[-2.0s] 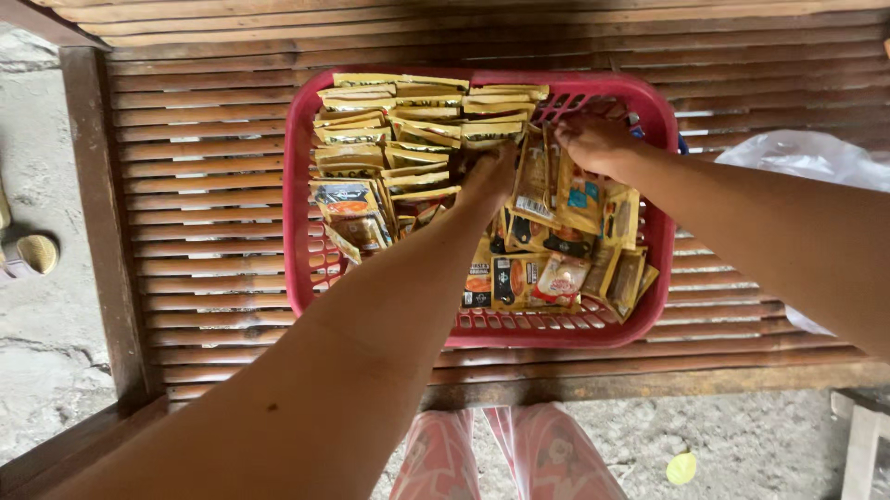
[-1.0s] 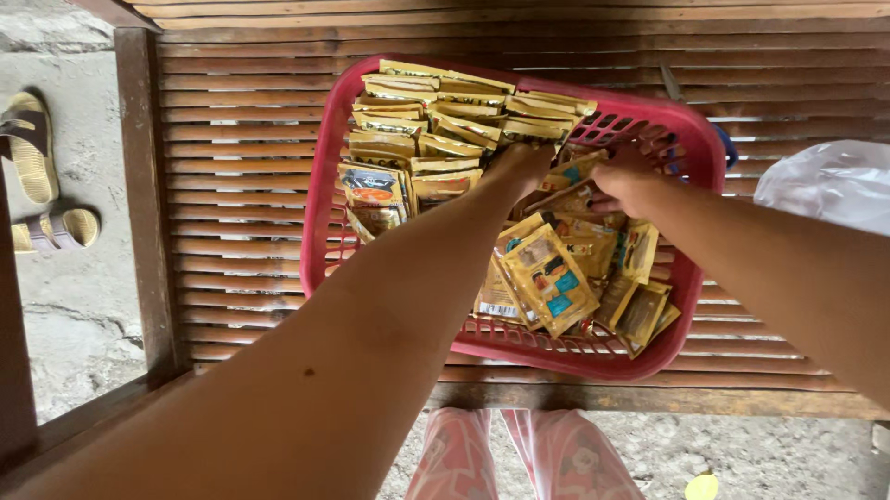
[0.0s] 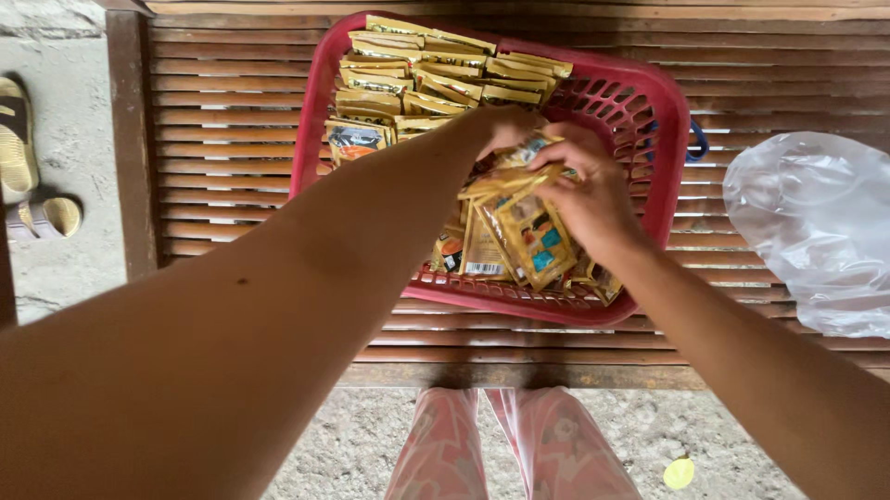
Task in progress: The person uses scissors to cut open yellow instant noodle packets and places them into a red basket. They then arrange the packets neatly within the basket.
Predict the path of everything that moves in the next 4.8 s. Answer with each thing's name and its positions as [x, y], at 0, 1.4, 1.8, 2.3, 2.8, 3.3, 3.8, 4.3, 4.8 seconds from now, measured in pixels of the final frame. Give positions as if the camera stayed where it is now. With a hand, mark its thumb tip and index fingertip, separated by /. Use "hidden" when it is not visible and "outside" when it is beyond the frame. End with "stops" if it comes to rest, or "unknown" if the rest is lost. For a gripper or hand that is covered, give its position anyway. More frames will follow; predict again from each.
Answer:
gold packet with teal label: [534, 236] [599, 200] [559, 272] [559, 272] [559, 272] [559, 272] [571, 237] hidden hidden
bunch of gold twin-pack sachets: hidden [553, 254] [527, 239] [519, 222] [495, 216] [509, 199] [478, 249] [494, 257] [521, 246]
left hand: [539, 124]/[541, 138] [514, 176]/[538, 185] [511, 166]/[488, 176] [507, 198]/[508, 193] [497, 194]/[487, 194] [503, 169]/[507, 169] [469, 225]/[466, 231] [483, 221]/[480, 217] [502, 199]/[512, 214]
right hand: [528, 179]/[530, 174] [623, 207]/[621, 192] [627, 215]/[613, 207] [551, 159]/[546, 159] [535, 189]/[545, 181] [582, 156]/[586, 148] [575, 235]/[581, 225] [557, 223]/[547, 213] [574, 225]/[566, 218]

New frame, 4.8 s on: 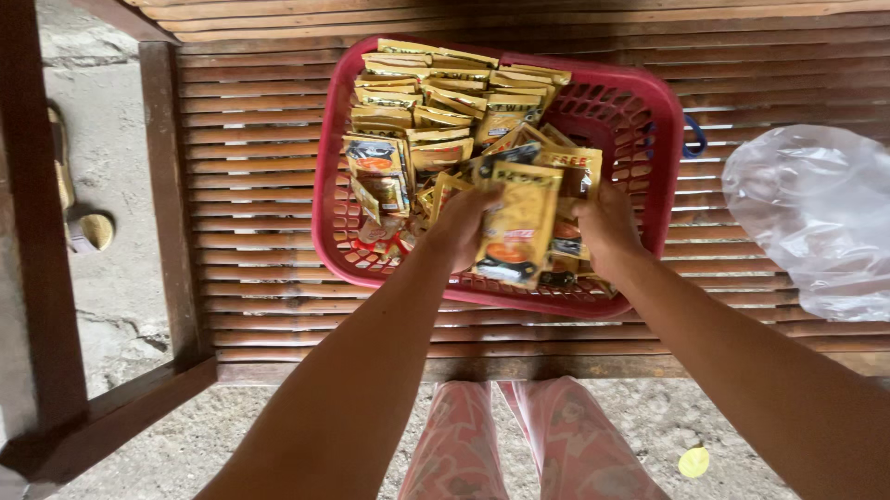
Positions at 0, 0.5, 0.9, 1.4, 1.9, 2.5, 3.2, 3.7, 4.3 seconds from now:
bunch of gold twin-pack sachets: [517, 222] [621, 125] [652, 86] [617, 81] [611, 91] [594, 105] stops
gold packet with barcode: [516, 144] [516, 144] [516, 144] [516, 144] [516, 144] [531, 161] [559, 157] [558, 185] hidden
bunch of gold and brown sachets: hidden hidden hidden hidden hidden hidden hidden [480, 226] [509, 222]
left hand: [503, 185]/[513, 199] [592, 123]/[586, 91] [593, 161]/[578, 111] [593, 207]/[585, 174] [579, 177]/[554, 127] [513, 184]/[501, 165] [508, 222]/[502, 222] [462, 167]/[506, 185] [488, 165]/[529, 193]
right hand: [572, 207]/[565, 202] [597, 160]/[600, 130] [614, 129]/[649, 88] [586, 133]/[596, 112] [593, 133]/[602, 127] [558, 168]/[553, 153] [604, 145]/[602, 133] [608, 164]/[601, 161] [522, 175]/[541, 182]

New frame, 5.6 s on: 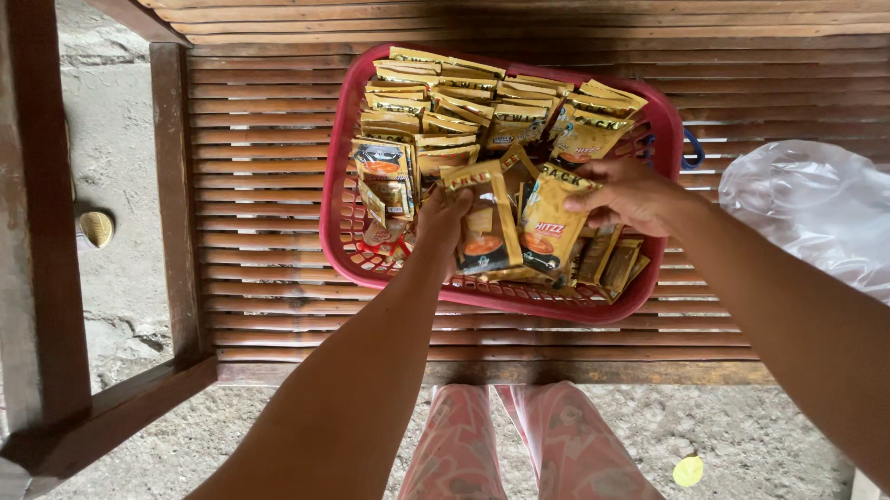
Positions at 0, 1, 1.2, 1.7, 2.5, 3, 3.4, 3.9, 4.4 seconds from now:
bunch of gold and brown sachets: [483, 218] [491, 232] [493, 222] [588, 153] [597, 151] [596, 129] [589, 118] [588, 130] [588, 130]
gold packet with red lettering: [553, 218] [487, 225] [489, 217] [585, 157] hidden hidden hidden hidden hidden
brown packet with gold border: [474, 191] [474, 191] [474, 191] [474, 191] [474, 191] [474, 191] [474, 191] [498, 188] [484, 241]
left hand: [466, 193]/[453, 187] [477, 206]/[480, 205] [468, 191]/[486, 194] [573, 142]/[567, 126] [568, 223]/[556, 193] [581, 174]/[552, 121] [569, 162]/[539, 126] [486, 183]/[458, 192] [450, 214]/[442, 196]
right hand: [567, 204]/[579, 174] [529, 173]/[539, 152] [546, 144]/[551, 143] [590, 163]/[605, 129] [597, 169]/[602, 165] [589, 151]/[587, 143] [597, 144]/[596, 140] [532, 199]/[520, 179] [505, 245]/[513, 229]

